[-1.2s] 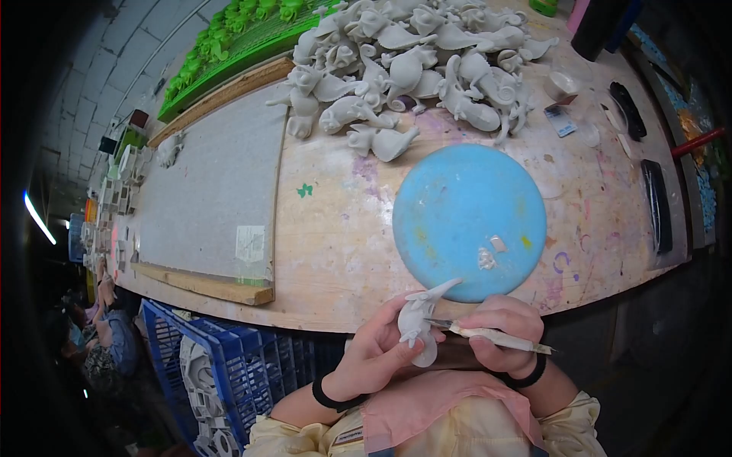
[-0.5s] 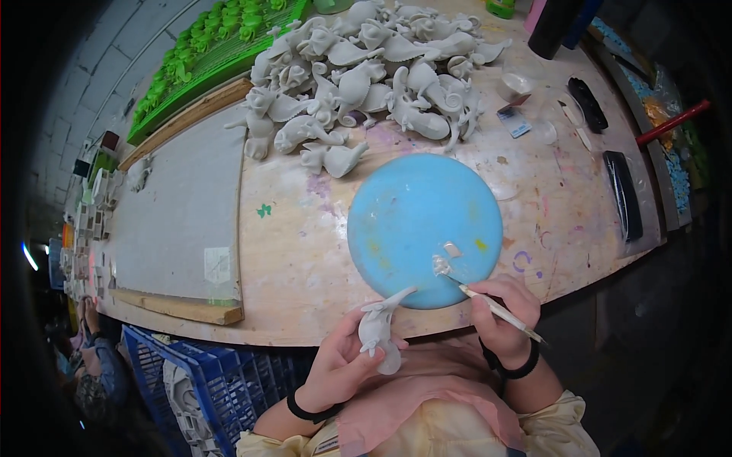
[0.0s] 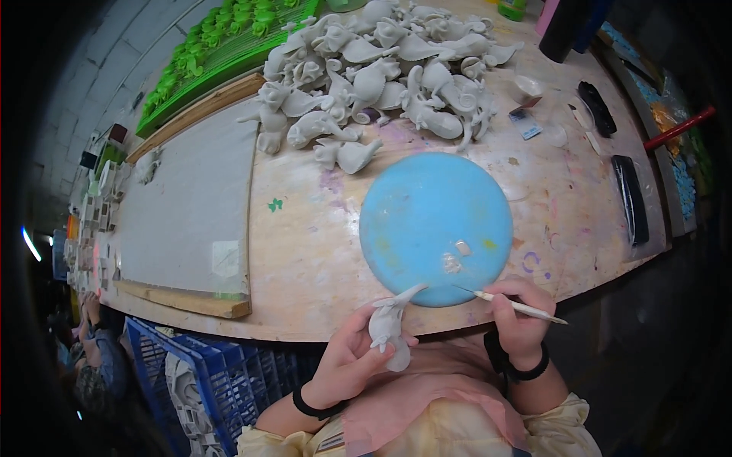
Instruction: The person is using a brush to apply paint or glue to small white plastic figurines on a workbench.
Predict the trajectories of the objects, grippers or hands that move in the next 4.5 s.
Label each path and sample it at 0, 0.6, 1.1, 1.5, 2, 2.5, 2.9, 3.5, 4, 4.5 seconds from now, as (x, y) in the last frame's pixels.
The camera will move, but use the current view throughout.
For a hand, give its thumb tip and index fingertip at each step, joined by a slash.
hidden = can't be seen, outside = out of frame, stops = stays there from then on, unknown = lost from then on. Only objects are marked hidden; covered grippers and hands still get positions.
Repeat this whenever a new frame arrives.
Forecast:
craft knife with tape-wrapped handle: (510, 304) (461, 335) (465, 336) (463, 335) (463, 334) (466, 334) (464, 336) (462, 335) (464, 332) (474, 319)
left hand: (394, 347)/(393, 301) (397, 346)/(398, 299) (395, 342)/(399, 303) (397, 346)/(398, 301) (396, 346)/(397, 300) (395, 346)/(398, 300) (395, 345)/(399, 301) (393, 341)/(399, 301) (393, 341)/(398, 301) (398, 365)/(393, 306)
right hand: (488, 297)/(490, 291) (438, 333)/(438, 320) (438, 332)/(436, 320) (438, 332)/(438, 320) (439, 332)/(439, 322) (442, 332)/(440, 320) (438, 332)/(439, 316) (436, 331)/(439, 314) (443, 330)/(442, 315) (453, 322)/(465, 302)

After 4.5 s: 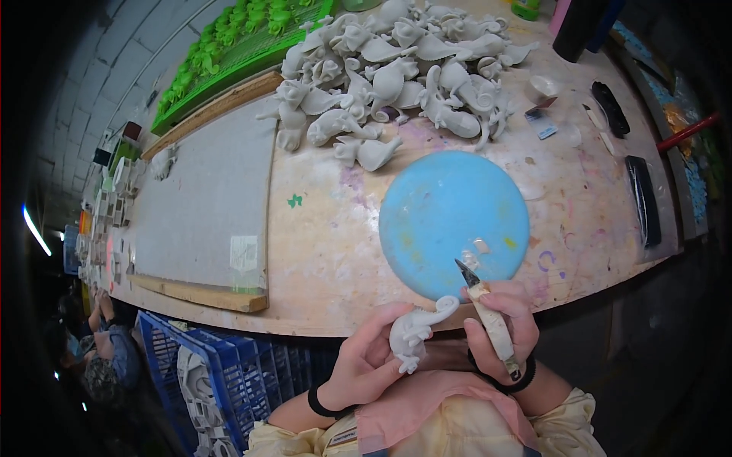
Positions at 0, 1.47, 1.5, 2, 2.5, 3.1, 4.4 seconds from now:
white chameleon figurine: (413, 329) (411, 313) (410, 313) (404, 315) (404, 309) (405, 310) (273, 280)
craft knife with tape-wrapped handle: (489, 316) (501, 314) (501, 314) (491, 310) (487, 315) (488, 314) (539, 297)
left hand: (413, 361)/(410, 303) (397, 351)/(403, 294) (397, 351)/(402, 294) (393, 358)/(390, 294) (393, 341)/(389, 292) (398, 342)/(383, 291) (271, 306)/(257, 268)
right hand: (468, 319)/(481, 299) (469, 318)/(493, 291) (469, 318)/(492, 290) (462, 314)/(483, 282) (460, 316)/(479, 289) (461, 314)/(480, 290) (520, 298)/(541, 271)

